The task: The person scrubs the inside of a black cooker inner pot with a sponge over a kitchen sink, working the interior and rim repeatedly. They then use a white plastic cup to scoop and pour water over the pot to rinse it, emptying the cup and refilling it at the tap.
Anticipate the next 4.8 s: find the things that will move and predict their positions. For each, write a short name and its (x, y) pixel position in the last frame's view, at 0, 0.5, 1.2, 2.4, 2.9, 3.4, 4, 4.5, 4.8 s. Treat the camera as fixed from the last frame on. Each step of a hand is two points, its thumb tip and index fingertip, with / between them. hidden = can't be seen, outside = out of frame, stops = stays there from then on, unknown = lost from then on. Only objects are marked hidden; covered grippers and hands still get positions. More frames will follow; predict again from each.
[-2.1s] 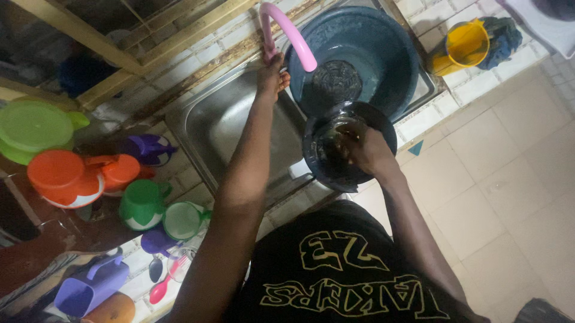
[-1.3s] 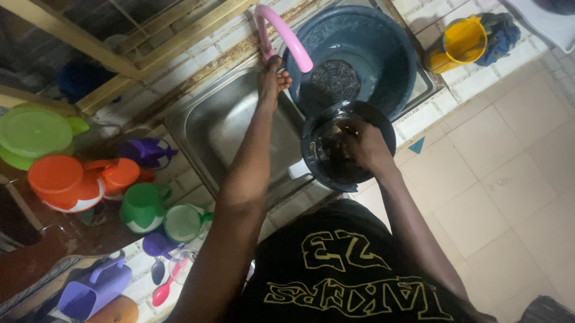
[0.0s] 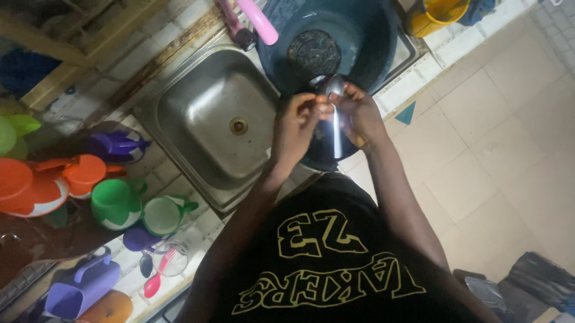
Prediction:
black cooker pot with white handle: (323, 135) (323, 135) (333, 125) (348, 126) (351, 127) (338, 119) (324, 112) (329, 116) (333, 116)
metal spoon: (335, 106) (342, 68) (331, 52) (331, 52) (331, 52) (331, 52) (331, 52) (353, 56) (365, 59)
dark scouring sponge: hidden (328, 128) (328, 128) (323, 120) (330, 126) (329, 134) (332, 87) (334, 61) (341, 77)
left hand: (319, 109)/(314, 98) (307, 117)/(299, 108) (297, 128)/(281, 123) (290, 123)/(294, 105) (292, 122)/(297, 105) (281, 123)/(282, 106) (270, 124)/(270, 112) (273, 115)/(277, 108) (296, 118)/(281, 107)
right hand: (333, 94)/(329, 85) (350, 75)/(347, 58) (357, 62)/(354, 58) (319, 136)/(307, 116) (332, 141)/(333, 136) (335, 125)/(329, 116) (323, 66)/(337, 51) (326, 66)/(334, 60) (363, 55)/(362, 55)

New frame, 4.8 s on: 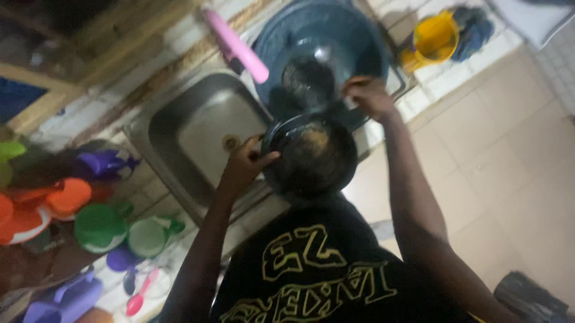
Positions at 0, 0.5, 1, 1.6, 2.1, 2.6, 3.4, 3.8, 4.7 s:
black cooker pot with white handle: (310, 157) (323, 164) (329, 171) (322, 174) (326, 155) (314, 153) (296, 161) (301, 162) (325, 164)
metal spoon: (349, 99) (334, 146) (311, 162) (305, 155) (321, 136) (327, 135) (364, 85) (324, 120) hidden
dark scouring sponge: (327, 111) (336, 158) hidden hidden hidden hidden (334, 114) (330, 111) (320, 106)
left hand: (274, 156)/(263, 142) (294, 175)/(273, 162) (299, 152)/(303, 151) (292, 168)/(287, 142) (295, 158)/(281, 121) (282, 158)/(271, 135) (260, 170)/(252, 151) (270, 169)/(249, 144) (292, 172)/(282, 127)
right hand: (347, 93)/(347, 94) (339, 161)/(341, 150) (325, 174)/(319, 168) (317, 180)/(322, 177) (324, 159)/(336, 143) (330, 161)/(329, 151) (346, 105)/(344, 96) (341, 144)/(333, 127) (320, 164)/(311, 145)

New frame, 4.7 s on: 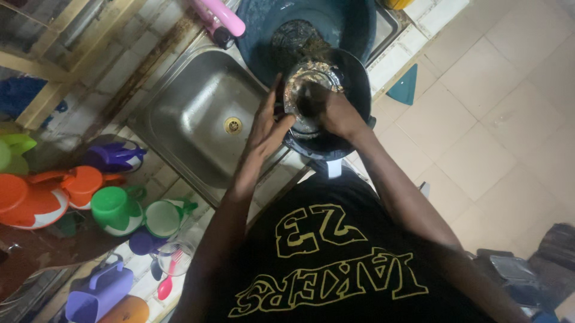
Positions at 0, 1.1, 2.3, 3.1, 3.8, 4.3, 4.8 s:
black cooker pot with white handle: (325, 104) (323, 106) (320, 100) (320, 96) (315, 99) (322, 100) (323, 103)
left hand: (293, 117)/(276, 73) (289, 118)/(277, 71) (284, 115)/(263, 69) (283, 109)/(271, 60) (280, 103)/(273, 63) (282, 109)/(277, 63) (283, 110)/(276, 64)
right hand: (322, 111)/(309, 93) (324, 98)/(316, 90) (333, 88)/(336, 84) (315, 98)/(316, 69) (317, 102)/(312, 79) (307, 109)/(312, 107) (305, 102)/(303, 88)

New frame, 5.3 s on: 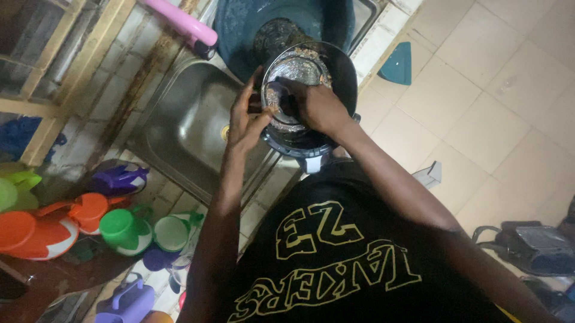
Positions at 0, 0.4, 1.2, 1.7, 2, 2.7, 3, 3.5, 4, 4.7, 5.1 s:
black cooker pot with white handle: (309, 99) (312, 99) (313, 98) (304, 98) (305, 101) (308, 97) (335, 96) (363, 98) (346, 99) (336, 105) (328, 106)
metal spoon: hidden hidden hidden (316, 91) (313, 87) (314, 83) (353, 80) hidden hidden hidden hidden
left hand: (275, 111)/(261, 68) (275, 110)/(261, 67) (273, 111)/(259, 69) (271, 111)/(248, 69) (272, 115)/(251, 73) (270, 110)/(260, 78) (296, 105)/(285, 73) (314, 99)/(311, 47) (303, 88)/(305, 59) (300, 89)/(302, 67) (300, 86)/(301, 63)
right hand: (303, 101)/(293, 85) (307, 99)/(296, 83) (310, 111)/(304, 92) (314, 92)/(314, 76) (306, 91)/(306, 85) (323, 102)/(324, 77) (350, 92)/(354, 79) (346, 118)/(342, 74) (331, 117)/(321, 96) (345, 112)/(334, 94) (330, 121)/(323, 104)

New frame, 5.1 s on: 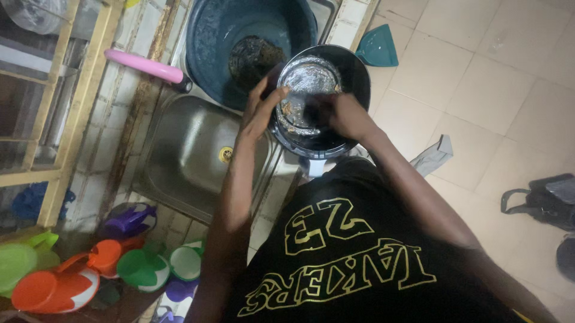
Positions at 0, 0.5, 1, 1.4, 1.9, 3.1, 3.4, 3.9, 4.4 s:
black cooker pot with white handle: (321, 100) (315, 104) (304, 98) (307, 100) (307, 104) (314, 91) (310, 98) (322, 101) (321, 106)
metal spoon: hidden hidden hidden hidden (338, 76) (358, 93) (335, 83) hidden hidden
left hand: (288, 89)/(285, 68) (282, 86)/(280, 64) (270, 84)/(267, 58) (273, 84)/(269, 60) (276, 77)/(275, 72) (237, 83)/(248, 96) (229, 78)/(244, 92) (243, 62)/(257, 82) (245, 59)/(258, 80)
right hand: (327, 115)/(316, 100) (317, 105)/(311, 96) (310, 116)/(306, 106) (307, 121)/(290, 108) (347, 79)/(345, 73) (347, 116)/(344, 102) (353, 102)/(349, 93) (321, 105)/(321, 105) (327, 107)/(325, 102)

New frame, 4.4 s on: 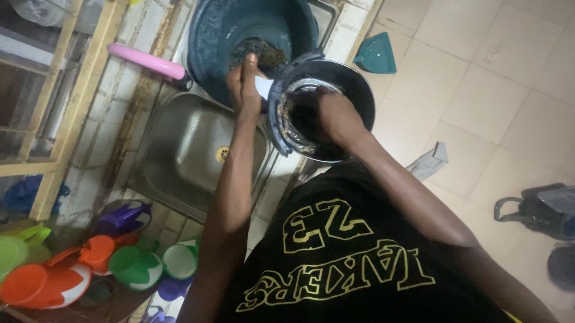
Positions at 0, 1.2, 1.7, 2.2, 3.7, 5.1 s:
black cooker pot with white handle: (322, 108) (311, 124) (315, 115) (310, 114) (305, 106) (301, 83)
metal spoon: hidden (277, 125) (281, 129) (281, 131) hidden (300, 85)
left hand: (248, 58)/(261, 80) (256, 49)/(266, 73) (255, 38)/(266, 62) (238, 43)/(253, 60) (227, 53)/(244, 73) (219, 53)/(240, 68)
right hand: (328, 109)/(326, 104) (308, 127)/(287, 122) (311, 129)/(287, 125) (315, 134)/(294, 129) (327, 112)/(324, 101) (315, 109)/(320, 99)

